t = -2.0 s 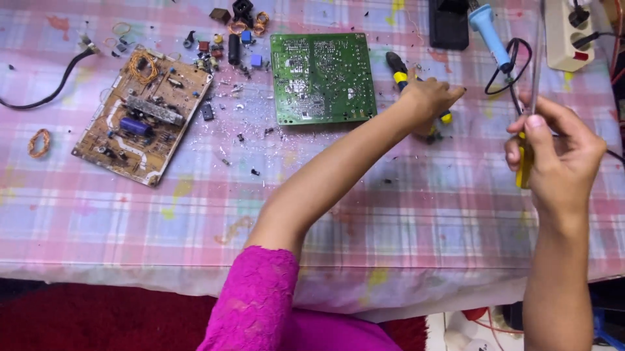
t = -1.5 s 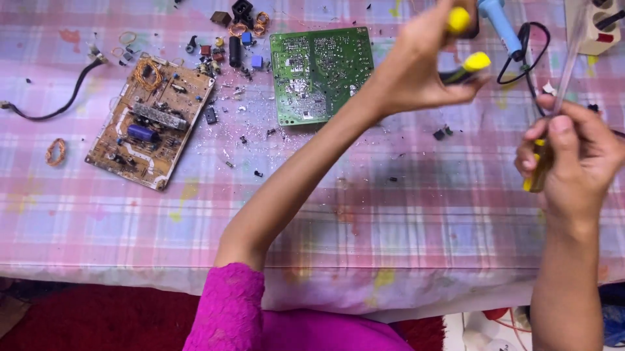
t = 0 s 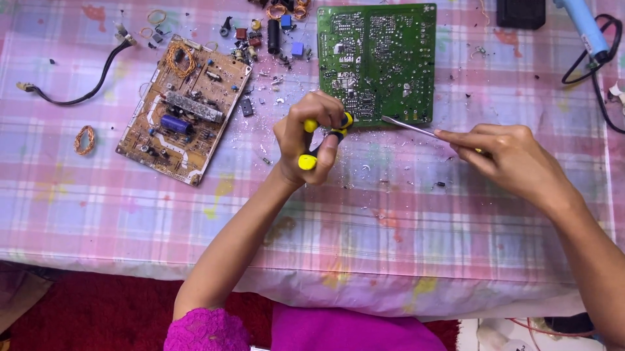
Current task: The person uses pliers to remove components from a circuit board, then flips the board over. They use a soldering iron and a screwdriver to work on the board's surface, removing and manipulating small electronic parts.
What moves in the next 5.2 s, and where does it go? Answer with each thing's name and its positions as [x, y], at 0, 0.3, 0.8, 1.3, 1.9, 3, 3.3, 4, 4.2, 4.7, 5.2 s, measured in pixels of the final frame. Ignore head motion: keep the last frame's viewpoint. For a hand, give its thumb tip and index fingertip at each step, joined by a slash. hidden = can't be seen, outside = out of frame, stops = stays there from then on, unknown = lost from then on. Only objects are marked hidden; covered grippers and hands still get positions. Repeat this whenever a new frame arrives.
yellow and black pliers: [332, 135] [331, 135] [300, 80] [314, 91] [349, 116] [365, 139] [366, 137] [365, 139] [365, 139] [362, 140] [360, 138]
yellow-handled screwdriver: [449, 139] [450, 138] [495, 92] [468, 100] [466, 137] [461, 134] [473, 135] [477, 117] [477, 119] [469, 115] [479, 102]
green circuit board: [377, 65] [388, 59] [390, 56] [404, 87] [405, 85] [401, 71] [400, 68] [398, 78] [397, 78] [398, 86] [394, 80]
left hand: [333, 135]/[326, 125] [331, 133]/[325, 122] [288, 76]/[273, 66] [300, 71]/[291, 63] [336, 102]/[326, 92] [365, 145]/[357, 135] [365, 144]/[357, 134] [364, 142]/[356, 132] [364, 142]/[357, 132] [359, 139]/[352, 129] [357, 138]/[352, 126]
right hand: [458, 153]/[440, 132] [460, 151]/[440, 131] [501, 92]/[486, 74] [467, 101]/[451, 87] [487, 154]/[455, 128] [481, 140]/[447, 130] [495, 145]/[443, 125] [504, 123]/[444, 108] [492, 125]/[444, 121] [473, 123]/[449, 109] [498, 120]/[448, 103]

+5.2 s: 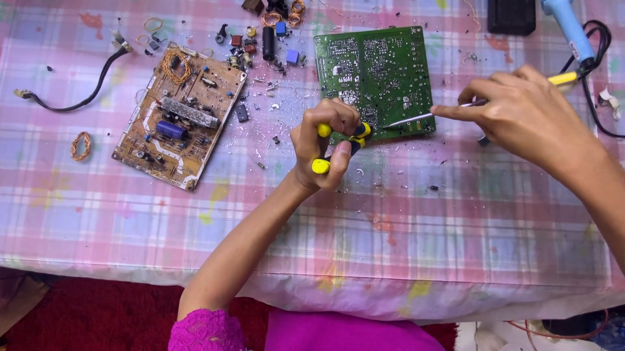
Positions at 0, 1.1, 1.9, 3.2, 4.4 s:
yellow and black pliers: [349, 141] [338, 142] [339, 146] [344, 152] [279, 116]
yellow-handled screwdriver: [469, 105] [384, 36] [372, 43] [475, 118] [457, 132]
left hand: [345, 142]/[340, 131] [339, 138]/[336, 128] [347, 153]/[346, 141] [348, 151]/[346, 142] [321, 177]/[324, 154]
right hand: [488, 122]/[438, 107] [370, 99]/[388, 97] [369, 83]/[381, 94] [468, 113]/[465, 96] [455, 121]/[459, 101]

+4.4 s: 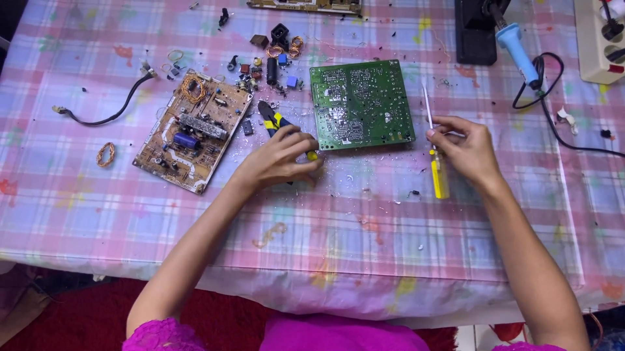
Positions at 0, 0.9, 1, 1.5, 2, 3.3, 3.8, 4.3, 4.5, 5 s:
yellow and black pliers: [279, 128] [291, 122] stops
yellow-handled screwdriver: [433, 144] [324, 109] [322, 117] [325, 136] [335, 130] [340, 135] stops
green circuit board: [361, 104] [361, 104] [361, 104] [361, 104] [366, 86] [364, 79] stops
blue soldering iron: [511, 39] [514, 37] [525, 34] [493, 100] [457, 114] [452, 132] [453, 133] [442, 143] [433, 150] [443, 145]
left hand: [315, 182]/[318, 161] [316, 114]/[290, 95] [312, 112]/[285, 89] [318, 127]/[302, 110] [331, 139]/[316, 122] [344, 149]/[329, 135] stops
right hand: [430, 134]/[433, 118] [515, 50]/[551, 49] [538, 39]/[549, 34] [528, 101]/[523, 104] [487, 112]/[482, 115] [479, 129]/[476, 133] [480, 130]/[476, 135] [466, 147]/[467, 145] [451, 159]/[455, 153] [462, 153]/[464, 147]

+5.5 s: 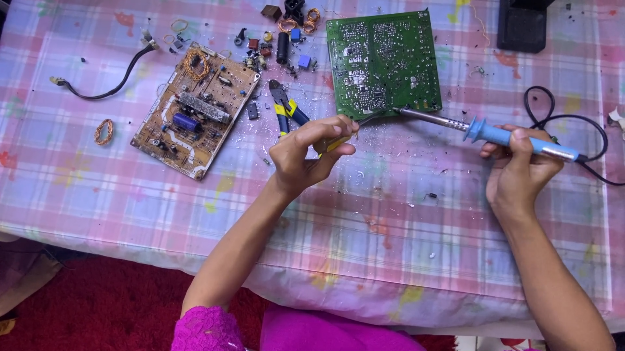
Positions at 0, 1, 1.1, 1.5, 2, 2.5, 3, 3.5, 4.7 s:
yellow-handled screwdriver: [349, 132] [344, 121] [336, 118] [333, 114] [335, 116] [337, 115] stops
blue soldering iron: [482, 132] [486, 89] [485, 86] [486, 84] [486, 121] [484, 128] stops
left hand: [352, 147]/[337, 133] [334, 127]/[318, 112] [326, 123]/[312, 106] [319, 114]/[306, 101] [322, 118]/[307, 104] [322, 119]/[307, 105] [329, 122]/[315, 108] stops
right hand: [514, 131]/[515, 138] [516, 71]/[513, 79] [515, 71]/[514, 77] [516, 69]/[519, 74] [517, 121]/[513, 120] [515, 126]/[513, 131] [514, 126]/[511, 130] [513, 126]/[511, 132] [512, 129]/[507, 134]

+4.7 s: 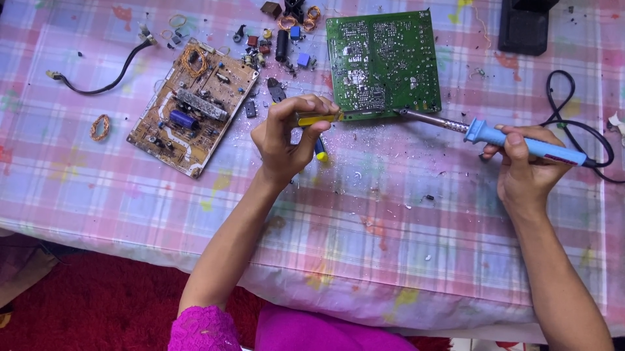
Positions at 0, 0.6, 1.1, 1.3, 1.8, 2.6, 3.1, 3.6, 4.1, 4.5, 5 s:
blue soldering iron: [481, 132] [483, 132] [482, 131] [481, 131] [483, 130] [478, 135] [473, 140] [484, 127] [481, 130] [481, 131] [468, 145]
right hand: [511, 132]/[506, 137] [513, 133]/[510, 136] [513, 132]/[510, 137] [511, 131]/[509, 136] [515, 126]/[512, 133] [507, 134]/[503, 138] [500, 141]/[501, 145] [518, 122]/[518, 129] [515, 129]/[511, 137] [513, 129]/[509, 138] [491, 148]/[493, 153]

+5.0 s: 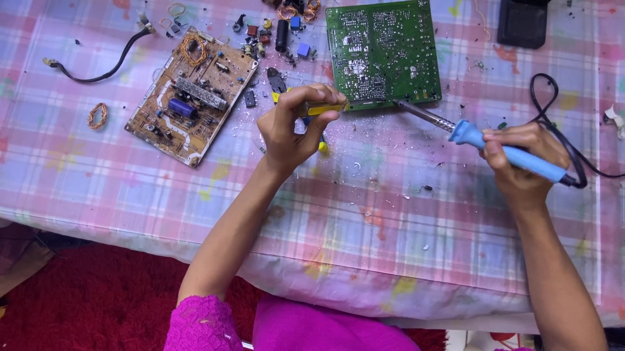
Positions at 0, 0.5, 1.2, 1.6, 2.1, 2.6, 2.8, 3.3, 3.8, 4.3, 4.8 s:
green circuit board: [383, 55] [383, 55] [383, 55] [383, 55] [383, 55] [383, 55] [383, 55] [383, 55] [383, 55] [383, 55] [401, 60]
blue soldering iron: [468, 134] [481, 120] [487, 117] [483, 117] [483, 118] [482, 119] [484, 119] [484, 118] [483, 107] [455, 62] [437, 66]
right hand: [491, 136]/[493, 141] [516, 119]/[511, 125] [520, 112]/[519, 120] [516, 114]/[515, 123] [516, 114]/[517, 122] [514, 115]/[514, 124] [517, 115]/[516, 122] [517, 114]/[517, 121] [514, 95]/[513, 105] [458, 40]/[467, 42] [437, 51]/[444, 47]

